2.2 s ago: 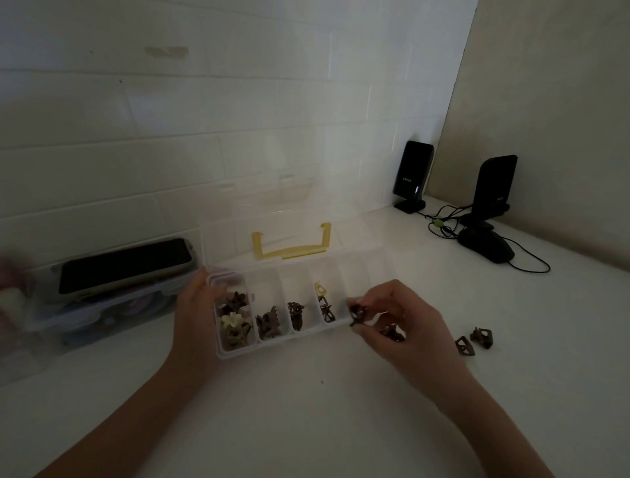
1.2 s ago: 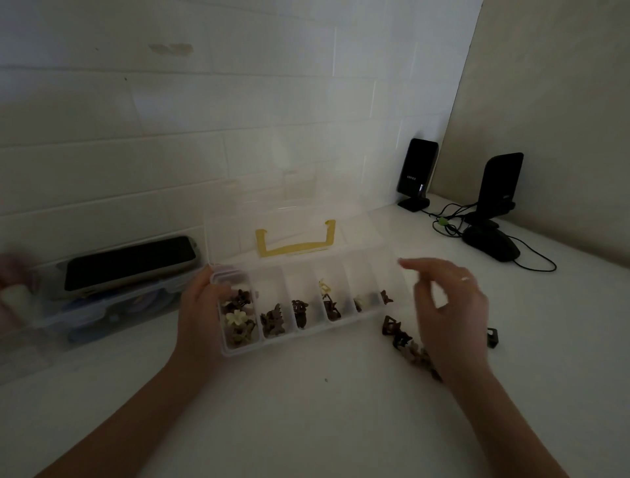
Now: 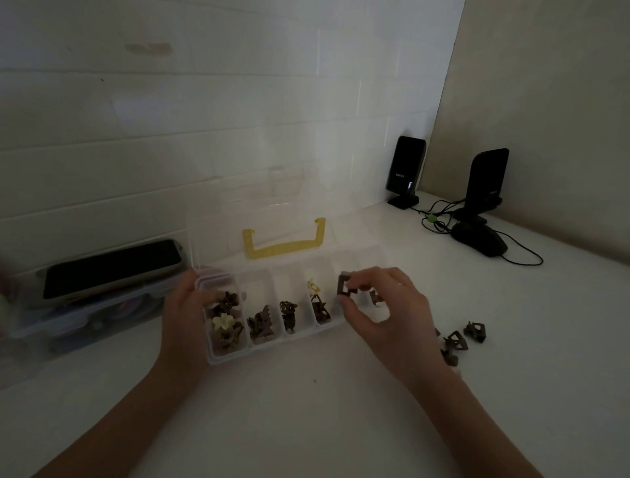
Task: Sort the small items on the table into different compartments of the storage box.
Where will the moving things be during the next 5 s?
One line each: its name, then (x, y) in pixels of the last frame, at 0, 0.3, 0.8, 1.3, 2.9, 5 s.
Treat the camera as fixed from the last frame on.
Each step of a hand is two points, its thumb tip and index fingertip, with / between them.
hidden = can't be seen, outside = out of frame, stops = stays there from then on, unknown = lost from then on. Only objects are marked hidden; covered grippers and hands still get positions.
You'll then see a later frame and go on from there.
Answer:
brown square hair clip: (345, 285) (320, 295) hidden hidden hidden hidden
small dark hair clip: (392, 336) (392, 336) (392, 336) (371, 313) hidden hidden
left hand: (219, 291)/(231, 280) (219, 290)/(234, 278) (206, 288)/(228, 277) (206, 287)/(226, 278) (206, 280)/(218, 272) (210, 283)/(222, 267)
right hand: (339, 297)/(347, 283) (325, 302)/(315, 285) (405, 301)/(390, 306) (363, 322)/(362, 307) (421, 280)/(417, 304) (377, 289)/(373, 288)

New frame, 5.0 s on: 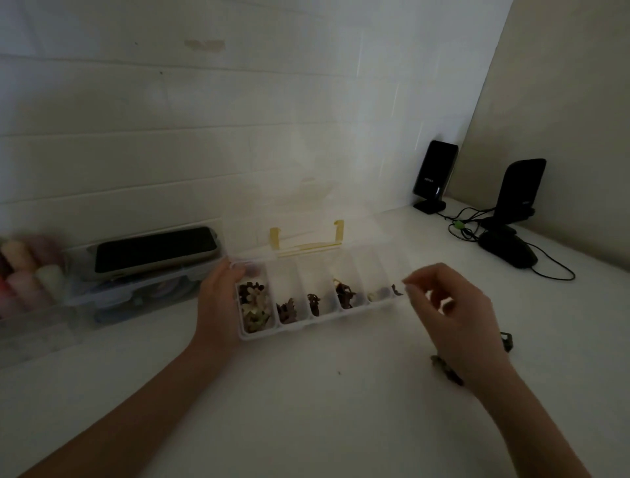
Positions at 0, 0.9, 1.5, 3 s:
clear compartment box with yellow handle: (318, 284) (322, 288) (323, 289) (329, 295)
pale flower hair clip: hidden (454, 358) hidden (356, 331)
left hand: (244, 270)/(256, 256) (251, 272)/(261, 268) (250, 272)/(265, 272) (258, 272)/(268, 261)
right hand: (407, 289)/(404, 287) (427, 363)/(424, 339) (418, 359)/(424, 344) (350, 337)/(358, 324)

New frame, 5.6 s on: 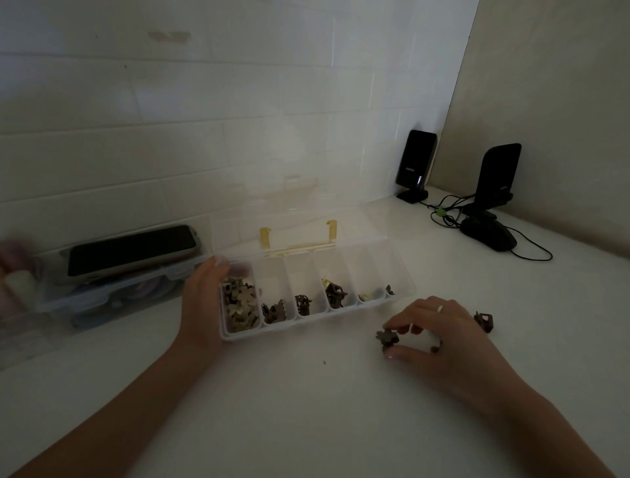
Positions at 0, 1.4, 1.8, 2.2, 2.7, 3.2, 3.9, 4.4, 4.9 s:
clear compartment box with yellow handle: (307, 285) (306, 284) (308, 284) (310, 284) (309, 280) (319, 288) (327, 291) (326, 291) (327, 281)
taupe flower hair clip: hidden (438, 327) (431, 315) (388, 317) (248, 303) hidden hidden hidden hidden
brown flower hair clip: hidden (441, 352) (441, 352) (441, 352) (441, 352) (432, 351) (421, 348) (355, 347) (303, 291)
cream hair clip: (463, 365) (463, 365) (463, 365) (463, 365) (463, 365) (459, 362) (453, 357) (389, 348) hidden
left hand: (225, 274)/(234, 269) (222, 259)/(236, 262) unknown
right hand: (381, 354)/(381, 330) (439, 317)/(429, 311) (430, 323)/(425, 311) (393, 328)/(390, 305) (256, 309)/(248, 292) (401, 304)/(396, 291) (416, 359)/(412, 338) (355, 358)/(349, 342) (305, 301)/(294, 269)

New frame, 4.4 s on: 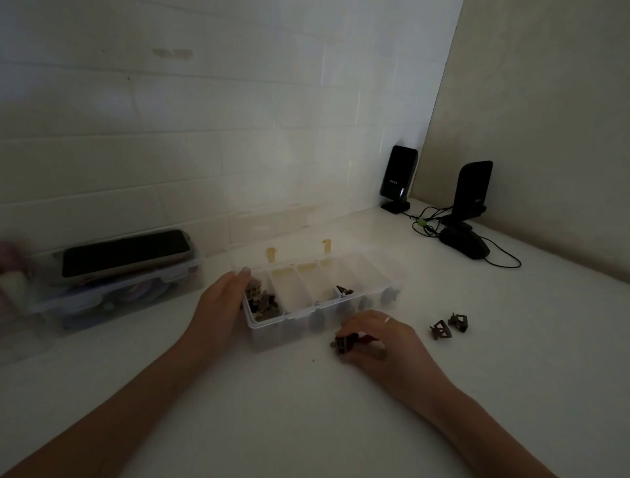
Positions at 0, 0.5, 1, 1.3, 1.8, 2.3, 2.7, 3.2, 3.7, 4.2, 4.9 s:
brown flower hair clip: (343, 344) (295, 290) hidden hidden hidden hidden hidden hidden hidden hidden hidden
brown flower hair clip: (346, 337) (346, 337) (346, 337) (346, 337) (344, 339) (324, 325) (261, 276) (261, 280) (261, 280) hidden hidden
cream hair clip: (374, 345) hidden hidden hidden (367, 350) (346, 329) hidden hidden hidden (304, 271) (324, 262)
right hand: (343, 356)/(337, 340) (297, 300)/(287, 271) (351, 278)/(344, 279) (363, 361)/(366, 324) (345, 349)/(338, 319) (321, 332)/(327, 325) (260, 264)/(255, 253) (283, 292)/(258, 295) (295, 276)/(263, 268) (299, 279)/(298, 265) (330, 269)/(319, 252)

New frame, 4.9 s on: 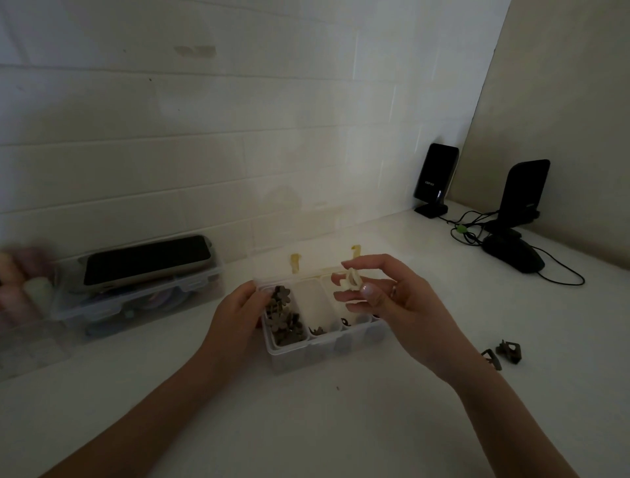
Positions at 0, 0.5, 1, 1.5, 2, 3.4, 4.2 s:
clear compartment box with yellow handle: (340, 306) (337, 302) (324, 289) (326, 296) (333, 306) (316, 311) (317, 305)
cream hair clip: (351, 281) (406, 259) (416, 267) (384, 286) hidden hidden hidden
brown triangular hair clip: (491, 360) hidden hidden hidden hidden (382, 364) (357, 309)
brown angular hair clip: (509, 351) (509, 351) (509, 351) (509, 351) (509, 351) (404, 357) (384, 309)
left hand: (270, 282)/(276, 288) (262, 282)/(271, 290) (244, 273)/(257, 260) (239, 272)/(247, 254) (242, 265)/(259, 268) (221, 261)/(239, 286) (219, 259)/(240, 278)
right hand: (358, 287)/(346, 267) (414, 260)/(401, 249) (417, 270)/(409, 259) (378, 293)/(382, 273) (429, 268)/(412, 261) (391, 374)/(377, 352) (356, 326)/(354, 301)

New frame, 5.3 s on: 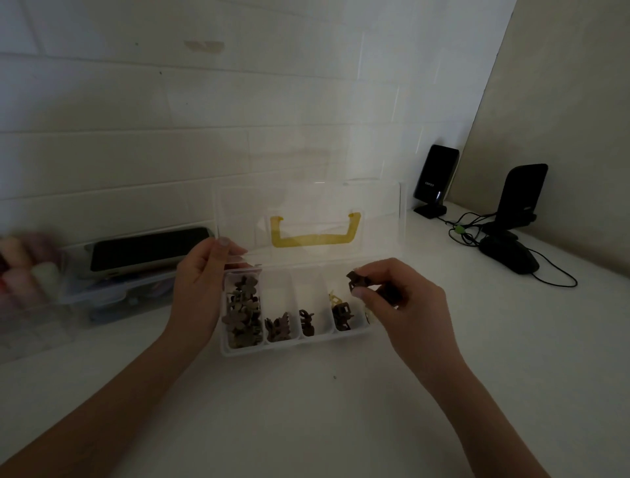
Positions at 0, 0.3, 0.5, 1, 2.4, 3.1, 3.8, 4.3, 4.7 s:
clear compartment box with yellow handle: (315, 289) (315, 289) (314, 289) (313, 291) (313, 292) (321, 303) (321, 302) (321, 310) (323, 308)
brown triangular hair clip: (357, 281) (369, 274) (378, 271) (335, 295) (335, 295) hidden hidden hidden hidden
brown angular hair clip: (389, 293) (405, 287) (412, 287) (420, 283) (348, 310) hidden hidden hidden hidden
left hand: (220, 237)/(238, 251) (220, 238)/(238, 253) (220, 237)/(239, 254) (219, 238)/(238, 254) (216, 239)/(237, 254) (254, 279)/(268, 264) (264, 302)/(266, 253) (248, 304)/(267, 265) (276, 297)/(268, 252)
right hand: (354, 290)/(353, 278) (370, 282)/(367, 264) (379, 277)/(376, 256) (432, 247)/(390, 260) (356, 285)/(336, 278) (393, 274)/(402, 255) (394, 275)/(402, 259) (400, 269)/(405, 260) (402, 266)/(405, 256)

